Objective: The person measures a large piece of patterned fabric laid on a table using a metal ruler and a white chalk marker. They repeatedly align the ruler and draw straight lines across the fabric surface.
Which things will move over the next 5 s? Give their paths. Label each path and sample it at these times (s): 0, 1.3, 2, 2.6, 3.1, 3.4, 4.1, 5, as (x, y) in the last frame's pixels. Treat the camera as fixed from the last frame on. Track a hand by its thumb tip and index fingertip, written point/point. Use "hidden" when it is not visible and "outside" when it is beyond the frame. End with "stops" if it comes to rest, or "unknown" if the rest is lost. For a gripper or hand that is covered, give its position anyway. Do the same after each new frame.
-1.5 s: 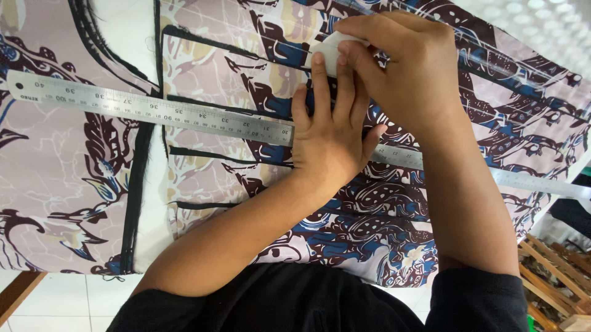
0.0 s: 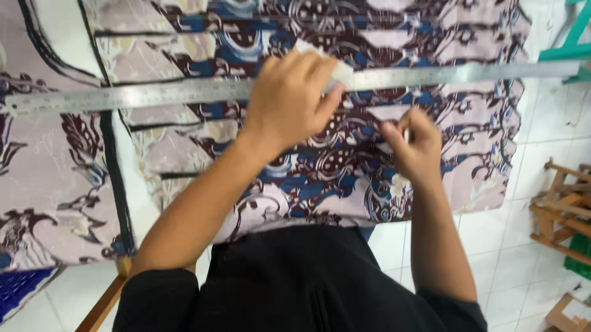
long metal ruler: (356, 80) (389, 57) (370, 48) (384, 46) (380, 40) (383, 35) (375, 32) (382, 27)
white notched card strip: (325, 61) (330, 42) (327, 27) (328, 109) (332, 118) stops
white tailor's chalk: (407, 136) hidden (353, 45) (364, 89) hidden hidden hidden hidden
left hand: (338, 90)/(332, 68) (245, 101)/(207, 58) (247, 86)/(206, 48) (247, 88)/(207, 47) (246, 88)/(211, 50) (251, 89)/(210, 54) (253, 93)/(204, 51) (253, 91)/(204, 36)
right hand: (387, 128)/(398, 137) (415, 73)/(434, 56) (331, 41)/(342, 31) (346, 86)/(354, 83) (436, 71)/(447, 57) (435, 66)/(444, 46) (443, 70)/(444, 46) (445, 73)/(446, 46)

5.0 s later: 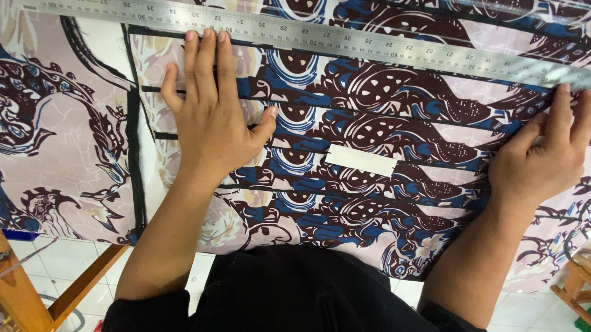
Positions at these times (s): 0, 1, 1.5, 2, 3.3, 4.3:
long metal ruler: (466, 61) (469, 59) (469, 57) (460, 59) (450, 60) (460, 59)

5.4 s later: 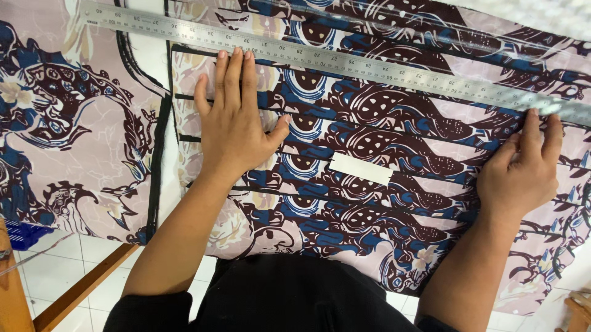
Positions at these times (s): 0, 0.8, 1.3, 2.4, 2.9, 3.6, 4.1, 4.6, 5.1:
long metal ruler: (448, 87) (458, 82) (432, 82) (449, 87) (437, 83) (430, 64) stops
white tailor's chalk: hidden hidden hidden hidden hidden (464, 145) (446, 133) (462, 72) (446, 56)
left hand: (286, 116)/(246, 55) (296, 111)/(262, 50) (304, 115)/(269, 61) (299, 117)/(273, 62) (307, 116)/(275, 61) (330, 123)/(312, 64) (325, 120)/(315, 68) (327, 119)/(315, 67) (331, 117)/(320, 65)
right hand: (519, 143)/(530, 115) (534, 145)/(554, 115) (528, 140)/(551, 110) (526, 143)/(549, 112) (522, 142)/(547, 110) (456, 146)/(466, 129) (436, 146)/(463, 114) (456, 74)/(461, 71) (452, 58)/(452, 57)

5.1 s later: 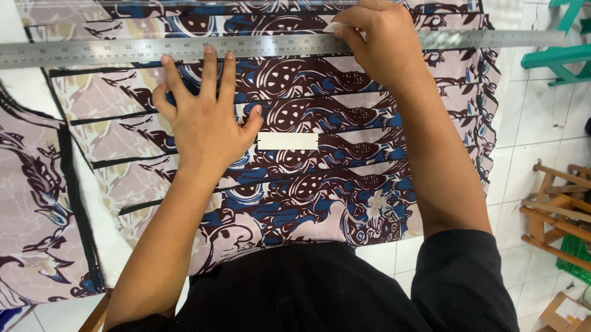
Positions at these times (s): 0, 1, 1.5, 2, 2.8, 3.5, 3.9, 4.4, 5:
white tailor's chalk: (336, 28) (121, 15) (16, 0) (190, 7) (303, 18) (497, 31) (435, 17) (362, 16) (178, 6)
left hand: (255, 107)/(228, 58) (256, 106)/(228, 59) (256, 107)/(219, 54) (262, 102)/(209, 44) (264, 99)/(216, 46) (269, 106)/(221, 51) (269, 103)/(220, 46) (265, 98)/(212, 47) (261, 95)/(208, 37)
right hand: (341, 29)/(341, 27) (130, 23)/(119, 13) (14, 7)/outside (197, 14)/outside (307, 24)/(308, 13) (502, 31)/(504, 31) (435, 22)/(436, 19) (363, 20)/(362, 11) (183, 13)/outside

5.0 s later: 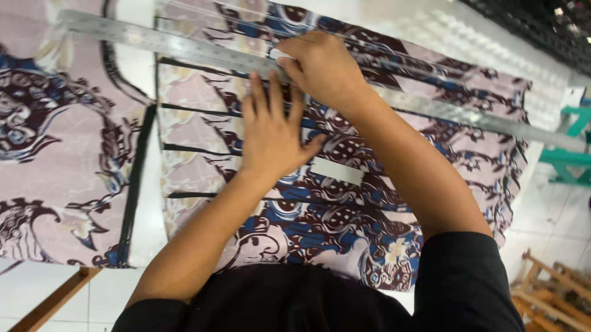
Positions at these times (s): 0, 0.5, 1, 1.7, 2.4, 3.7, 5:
long metal ruler: (383, 96) (383, 96) (383, 96) (383, 108) (357, 201) (381, 162) (360, 168)
white tailor's chalk: (280, 54) (130, 8) (420, 92) (442, 96) (428, 185) (446, 187) (446, 182)
left hand: (321, 135)/(293, 81) (311, 130)/(297, 85) (311, 116)/(290, 74) (304, 110)/(301, 78) (283, 185)/(275, 183) (255, 183)/(243, 160) (263, 142)/(254, 129)
right hand: (282, 60)/(281, 47) (135, 18)/(131, 6) (407, 92)/(414, 75) (429, 124)/(436, 89) (406, 201)/(422, 174) (416, 193)/(451, 181) (416, 193)/(447, 178)

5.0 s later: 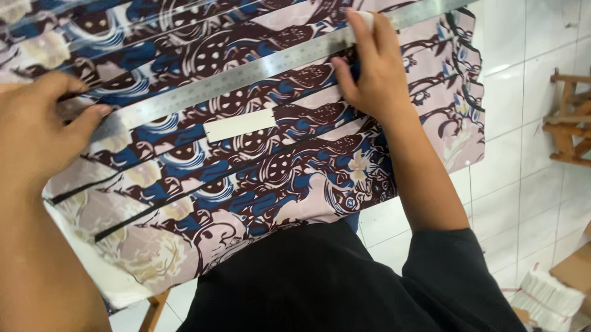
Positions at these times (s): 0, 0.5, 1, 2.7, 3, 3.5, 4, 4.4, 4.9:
long metal ruler: (263, 67) (270, 73) (273, 79) (258, 81) (260, 90) (258, 84) (262, 65) (262, 60) (269, 55)
white tailor's chalk: (362, 23) (347, 25) (339, 26) hidden hidden hidden (351, 43) (363, 27) hidden
left hand: (104, 111)/(81, 103) (86, 127)/(78, 112) (169, 122)/(147, 104) (167, 120)/(150, 107) (173, 126)/(154, 110) (173, 120)/(156, 104) (174, 105)/(158, 91) (168, 109)/(158, 97) (163, 105)/(159, 98)
right hand: (336, 61)/(354, 17) (332, 68)/(341, 18) (326, 73)/(333, 19) unknown

